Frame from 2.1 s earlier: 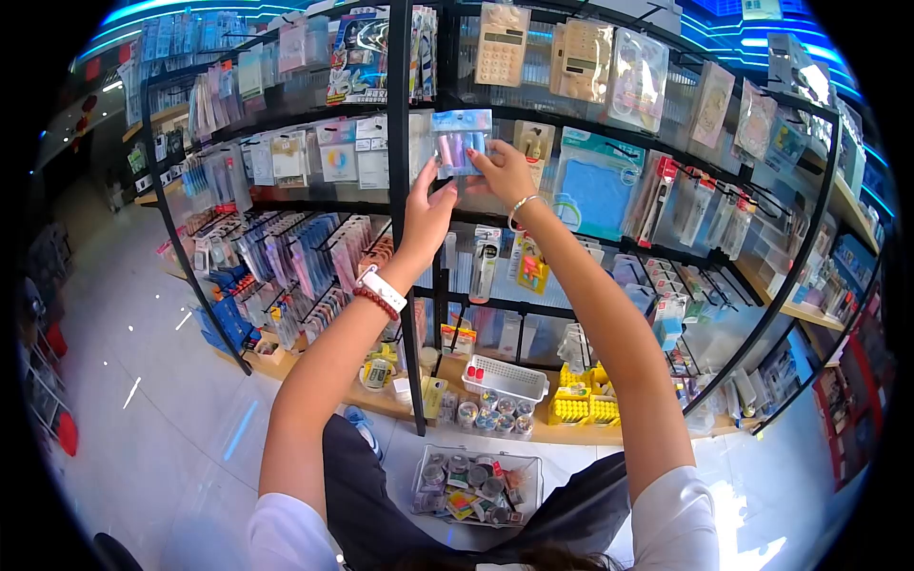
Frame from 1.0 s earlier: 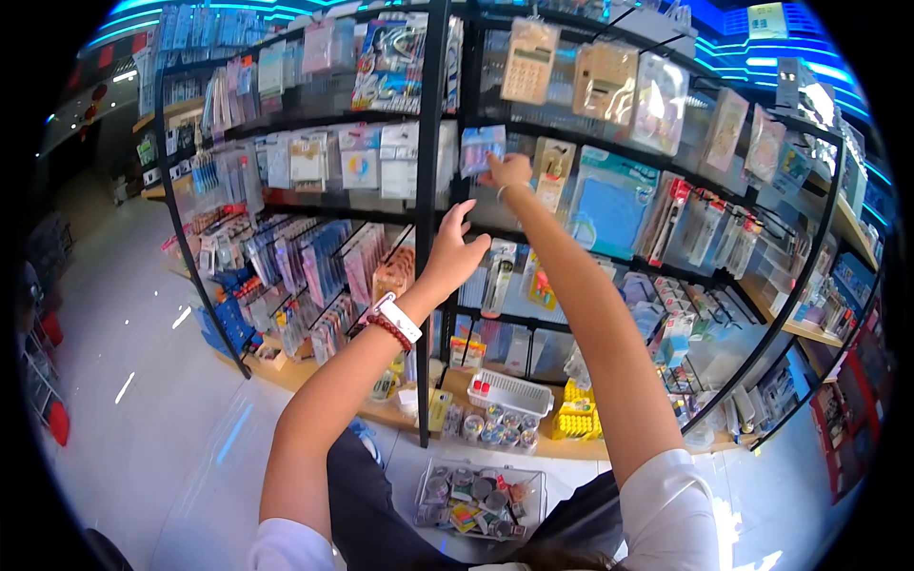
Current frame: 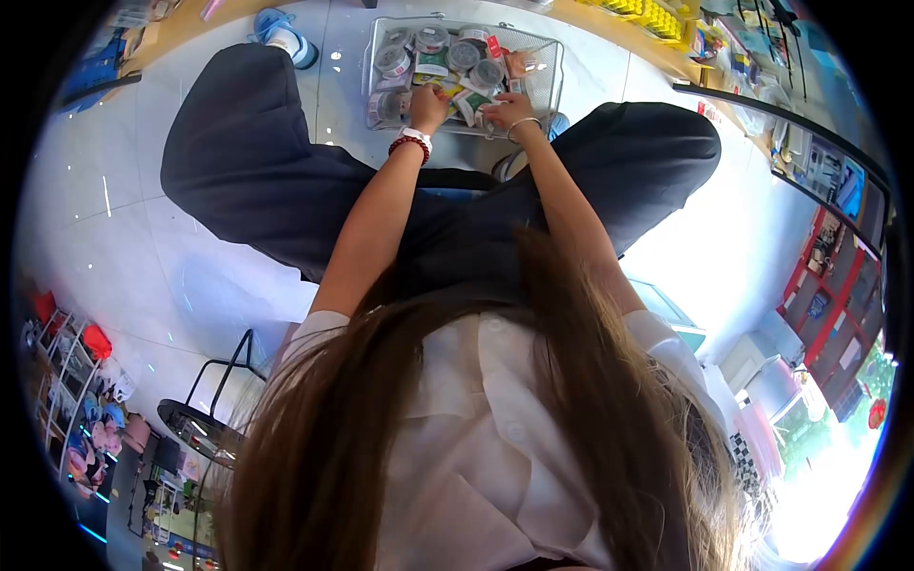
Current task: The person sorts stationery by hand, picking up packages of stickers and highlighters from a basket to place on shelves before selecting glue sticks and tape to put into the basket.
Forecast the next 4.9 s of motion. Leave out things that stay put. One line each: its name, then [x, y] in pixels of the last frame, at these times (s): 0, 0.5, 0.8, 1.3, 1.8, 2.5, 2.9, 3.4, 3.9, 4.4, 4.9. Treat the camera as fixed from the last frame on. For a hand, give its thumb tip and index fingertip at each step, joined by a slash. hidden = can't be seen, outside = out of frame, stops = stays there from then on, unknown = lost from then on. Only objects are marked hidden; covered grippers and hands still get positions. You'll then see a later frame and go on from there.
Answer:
yellow pack of colorful pencil caps: [448, 100] [448, 100] [453, 94] [460, 100] [455, 108] [477, 36] outside hidden [533, 53] [522, 80] [519, 77]
left hand: [443, 91]/[435, 83] [445, 104]/[434, 79] [449, 111]/[431, 80] [451, 93]/[440, 82] [456, 108]/[440, 98] [447, 79]/[447, 71] [482, 11]/outside unknown
right hand: [493, 97]/[489, 96] [478, 100]/[476, 99] [478, 103]/[476, 102] [466, 121]/[471, 120] [444, 105]/[436, 104] [516, 70]/[502, 72] [578, 23]/[554, 24] unknown

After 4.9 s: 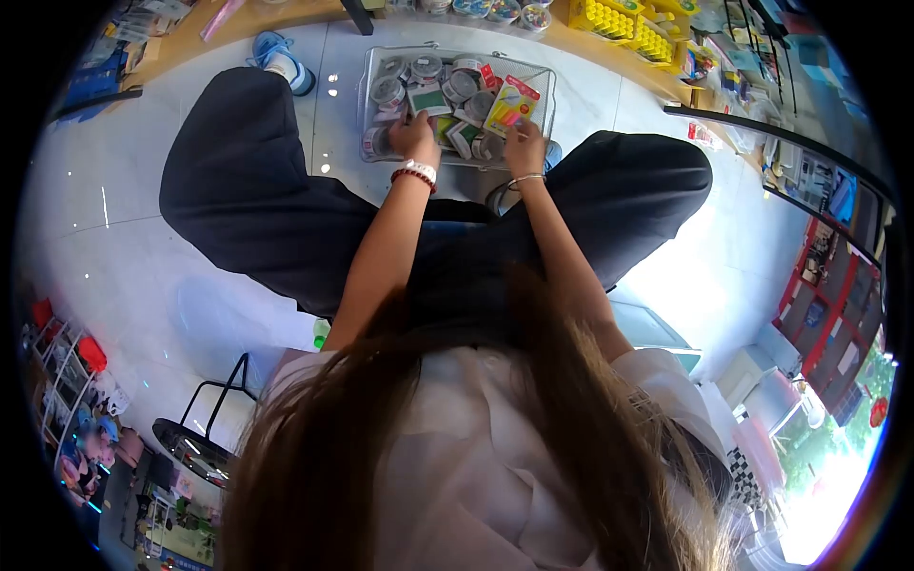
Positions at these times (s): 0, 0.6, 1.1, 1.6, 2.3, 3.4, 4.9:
small green and white packet: [427, 100] [679, 95] hidden hidden hidden hidden hidden
left hand: [419, 106]/[407, 110] [616, 122]/[618, 103] [448, 109]/[447, 97] [389, 129]/[384, 111] [378, 140]/[367, 122] [380, 140]/[362, 122] [380, 138]/[375, 132]
right hand: [508, 121]/[518, 113] [690, 121]/[680, 120] [862, 145]/[859, 142] unknown

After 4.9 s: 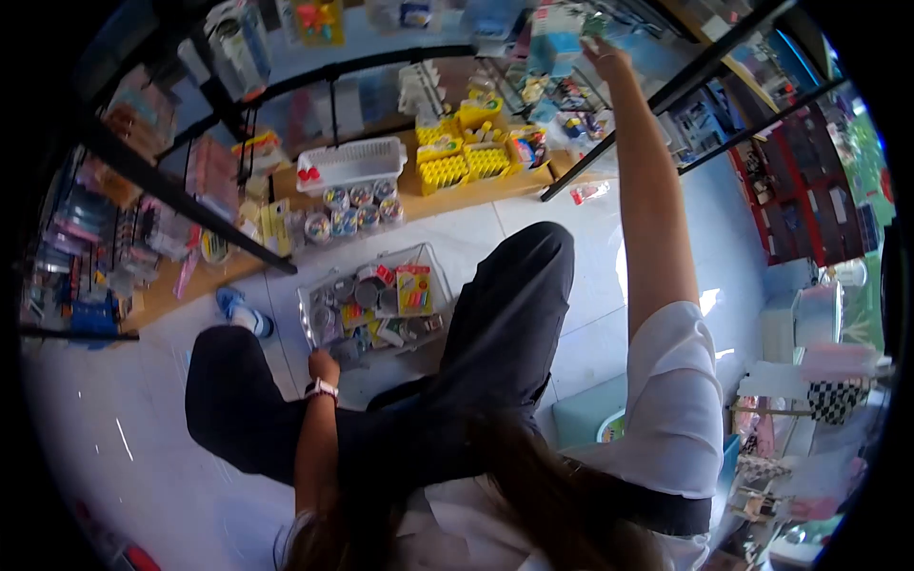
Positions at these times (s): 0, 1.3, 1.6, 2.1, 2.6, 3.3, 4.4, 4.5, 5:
white perforated plastic basket: [351, 163] [365, 142] [373, 135] [370, 128] [377, 128] [376, 148] [357, 143] stops
red-capped glue bottle: [303, 176] [303, 176] [303, 176] [303, 176] [303, 176] [303, 176] [303, 176] [303, 176] [334, 137]
round clear tub of metal pins: hidden [327, 292] [327, 292] [327, 292] [327, 292] [338, 284] [356, 219] [364, 189] [386, 127]
left hand: [332, 328]/[328, 325] [340, 311]/[322, 311] [340, 311]/[322, 310] [337, 309]/[318, 308] [336, 313]/[317, 313] [329, 277]/[322, 288] [333, 233]/[320, 249] [324, 222]/[311, 233] [334, 143]/[336, 141]
right hand: [622, 38]/[634, 44] [409, 136]/[415, 143] [413, 130]/[418, 128] [419, 119]/[427, 116] [427, 125]/[430, 125] [405, 144]/[413, 146] [354, 231]/[344, 201] [362, 202]/[356, 174] [376, 138]/[380, 119]

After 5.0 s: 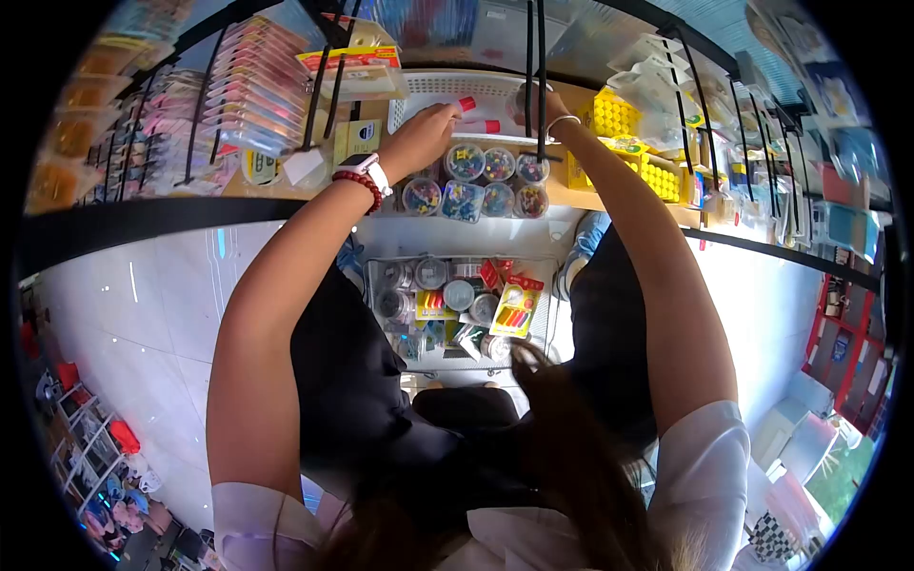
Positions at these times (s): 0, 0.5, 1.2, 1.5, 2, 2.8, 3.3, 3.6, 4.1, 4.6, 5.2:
red-capped glue bottle: [456, 108] [459, 106] [443, 90] [416, 95] [403, 93] stops
red-capped glue bottle: [478, 127] [478, 127] [466, 117] [434, 105] [425, 110] hidden hidden hidden [404, 115] stops
round clear tub of metal pins: [393, 304] [393, 304] [393, 304] [393, 304] [393, 304] [393, 304] [393, 304] [416, 274] [466, 214] [527, 144] [526, 120]
left hand: [454, 119]/[456, 114] [444, 107]/[449, 94] [439, 104]/[435, 89] [423, 102]/[420, 87] [415, 91]/[413, 82] [421, 93]/[417, 77] [403, 187]/[379, 154] [398, 288]/[387, 271] [386, 302]/[384, 296] [409, 295]/[412, 287] [462, 313]/[471, 308]
right hand: [512, 116]/[522, 87] [514, 103]/[514, 99] [470, 120]/[471, 105] [428, 108]/[428, 95] [420, 120]/[423, 105] [432, 115]/[434, 99] [551, 230]/[546, 215] [469, 320]/[469, 312] [387, 312]/[385, 284] [508, 157]/[526, 122] [535, 123]/[508, 109]

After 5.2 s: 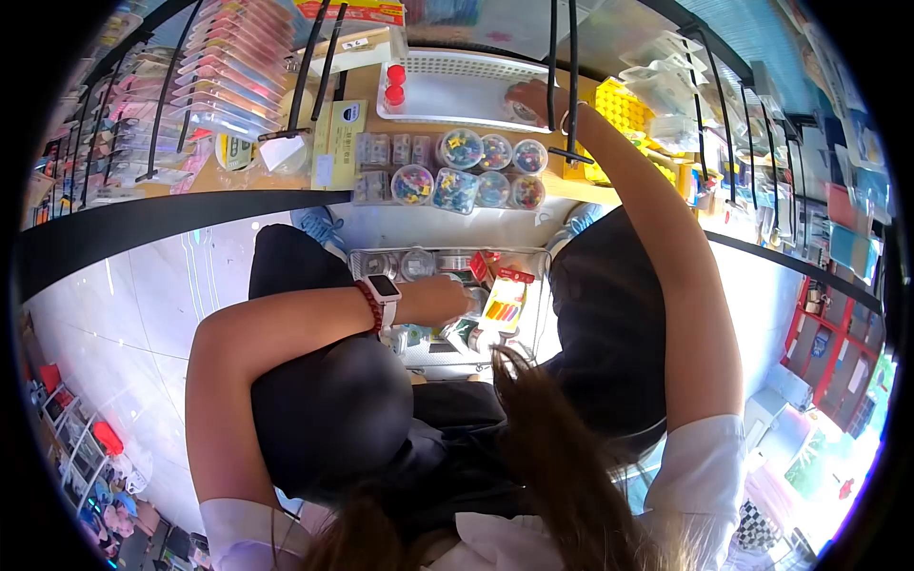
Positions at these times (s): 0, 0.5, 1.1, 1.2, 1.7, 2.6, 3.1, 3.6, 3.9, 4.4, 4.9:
round clear tub of silver pins: [447, 287] [447, 287] [447, 287] [447, 287] [447, 287] [447, 287] [447, 287] [447, 287] [447, 287] [454, 276] [462, 263]
left hand: [453, 310]/[462, 304] [463, 311]/[467, 308] [464, 307]/[467, 305] [464, 308]/[466, 305] [456, 305]/[459, 302] [459, 306]/[459, 304] [460, 303]/[460, 300] [454, 279]/[457, 275] [412, 270]/[423, 264] [427, 267]/[428, 265] [405, 290]/[429, 267]
right hand: [533, 110]/[506, 94] [533, 111]/[504, 93] [522, 117]/[499, 101] [520, 114]/[500, 103] [513, 104]/[511, 94] [504, 114]/[504, 104] [498, 105]/[506, 106] [529, 92]/[527, 86] [509, 267]/[497, 259] [457, 294]/[439, 286] [449, 291]/[438, 286]

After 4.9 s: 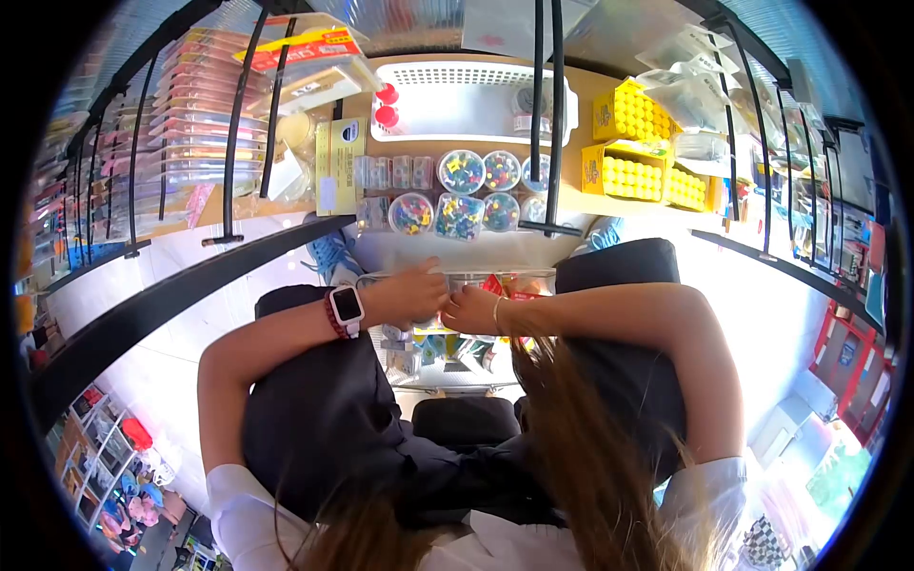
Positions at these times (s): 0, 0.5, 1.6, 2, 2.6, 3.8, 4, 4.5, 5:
round clear tub of metal clips: [425, 276] [421, 265] [443, 237] [477, 144] [480, 105] hidden hidden [487, 101] [487, 101]
round clear tub of metal tacks: [485, 323] [485, 323] [485, 323] [485, 323] [485, 323] [485, 323] [486, 308] [489, 257] [491, 177]
left hand: [411, 320]/[434, 297] [422, 289]/[427, 241] [454, 258]/[447, 198] [458, 259]/[451, 206] [467, 282]/[477, 258] [419, 308]/[416, 302] [425, 320]/[425, 310] [460, 299]/[474, 289] [459, 285]/[475, 275]
right hand: [459, 316]/[447, 312] [499, 291]/[476, 260] [464, 242]/[473, 223] [484, 164]/[498, 120] [473, 101]/[477, 88] [495, 225]/[494, 206] [473, 331]/[470, 321] [477, 322]/[467, 315] [497, 218]/[494, 198]

